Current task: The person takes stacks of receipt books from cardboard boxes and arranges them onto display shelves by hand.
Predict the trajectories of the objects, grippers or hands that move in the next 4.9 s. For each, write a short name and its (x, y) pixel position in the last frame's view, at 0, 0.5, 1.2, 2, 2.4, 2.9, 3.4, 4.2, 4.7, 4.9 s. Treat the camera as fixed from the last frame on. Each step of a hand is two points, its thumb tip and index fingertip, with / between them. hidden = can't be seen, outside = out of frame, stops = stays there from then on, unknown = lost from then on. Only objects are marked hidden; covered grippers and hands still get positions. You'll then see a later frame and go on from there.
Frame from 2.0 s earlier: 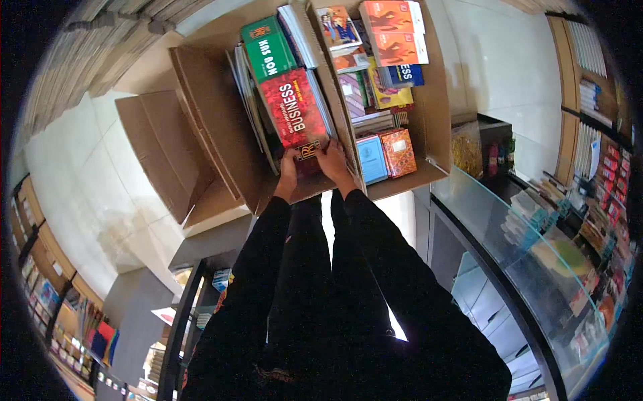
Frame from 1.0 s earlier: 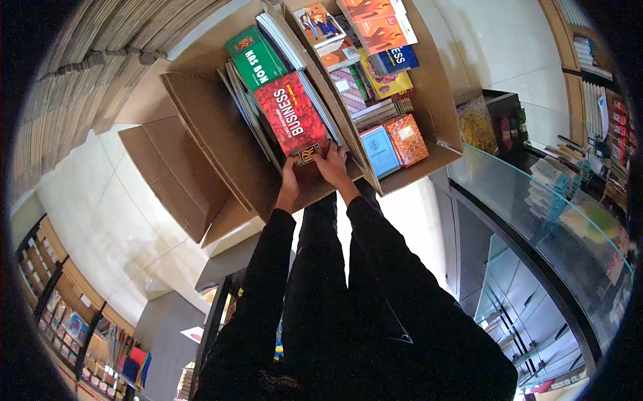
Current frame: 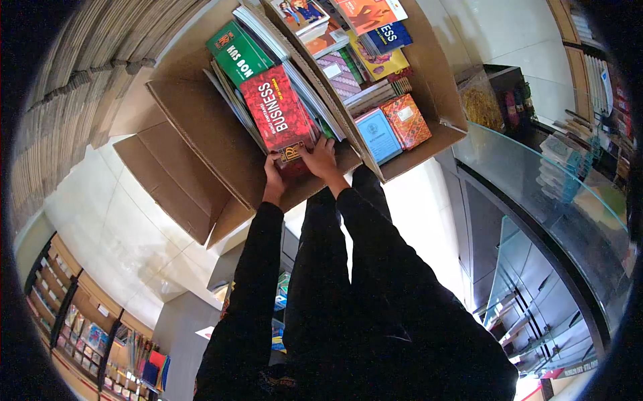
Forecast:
stack of red BUSINESS receipt books: (278, 116) (278, 115) (285, 115) (281, 115) (303, 186) (466, 369) (497, 390) (494, 381) (473, 357) (472, 368)
left hand: (277, 153)/(286, 145) (282, 155)/(287, 149) (298, 157)/(289, 147) (301, 162)/(282, 155) (320, 243)/(296, 221) (419, 396)/(425, 362) outside/(511, 367) (527, 347)/(523, 343) (505, 351)/(498, 347) (496, 361)/(491, 357)
right hand: (295, 147)/(326, 130) (299, 149)/(317, 129) (315, 138)/(324, 126) (317, 127)/(311, 135) (306, 145)/(300, 151) (528, 358)/(520, 316) (501, 400)/(510, 374) outside/(466, 399) (431, 379)/(450, 359) (451, 384)/(456, 368)

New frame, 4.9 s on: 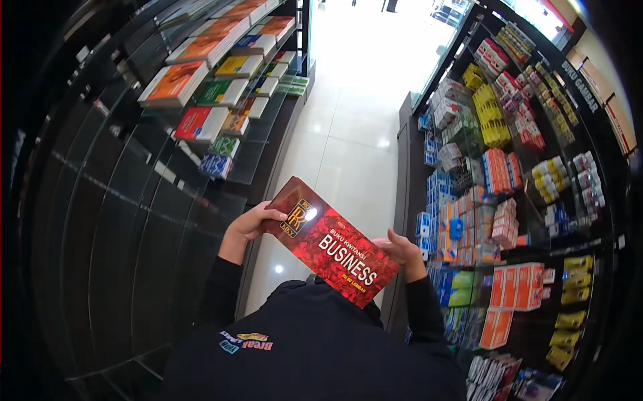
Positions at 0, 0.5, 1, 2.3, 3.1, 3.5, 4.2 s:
stack of red BUSINESS receipt books: (333, 244) (325, 120) (319, 69) (339, 86) (325, 124) (322, 125) hidden
left hand: (284, 219)/(294, 210) (288, 104)/(288, 106) (283, 63)/(297, 59) (321, 93)/(316, 86) unknown
right hand: (389, 229)/(357, 248) (334, 114)/(324, 115) (325, 64)/(320, 71) (341, 83)/(339, 88) (328, 120)/(319, 118) (325, 121)/(317, 118) (320, 116)/(318, 119)

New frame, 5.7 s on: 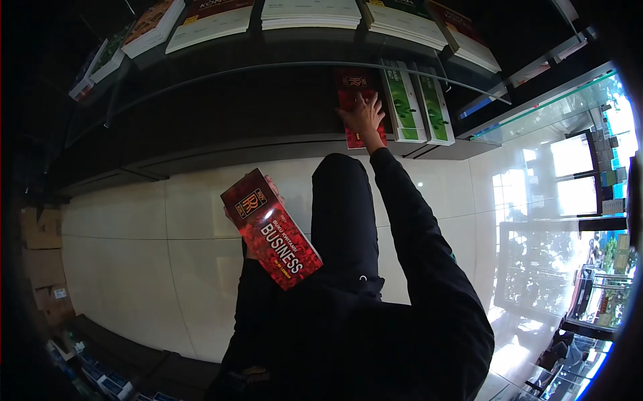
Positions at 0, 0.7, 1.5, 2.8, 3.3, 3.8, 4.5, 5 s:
red BUSINESS receipt book: hidden hidden hidden (304, 211) (362, 112) (365, 108) (359, 99) (359, 98)
right hand: (339, 110)/(359, 90) (341, 98)/(360, 80) (259, 244)/(274, 200) (301, 188)/(305, 186) (342, 105)/(375, 88) (342, 105)/(373, 82) (340, 92)/(367, 70) (335, 89)/(360, 70)

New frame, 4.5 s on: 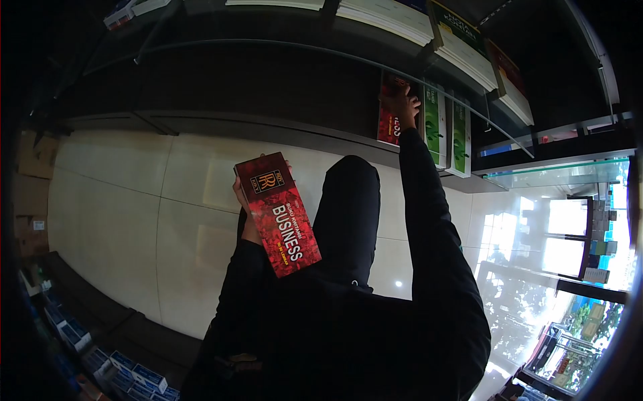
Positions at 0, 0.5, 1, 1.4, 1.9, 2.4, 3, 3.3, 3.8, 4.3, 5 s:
red BUSINESS receipt book: hidden hidden hidden hidden hidden (304, 212) (380, 203) (396, 170) (398, 154) (398, 140) (398, 118)
left hand: (238, 175)/(270, 154) (238, 175)/(271, 153) (243, 174)/(276, 156) (239, 176)/(273, 158) (241, 179)/(274, 163) (239, 178)/(263, 161) (236, 190)/(274, 171) (238, 189)/(274, 172) (241, 193)/(277, 179) stops
right hand: (378, 98)/(409, 85) (375, 93)/(404, 83) (268, 214)/(296, 177) (262, 231)/(289, 183) (264, 229)/(291, 183) (290, 205)/(311, 183) (404, 188)/(365, 170) (400, 162)/(395, 162) (380, 139)/(406, 127) (379, 127)/(404, 116) (378, 106)/(406, 90)

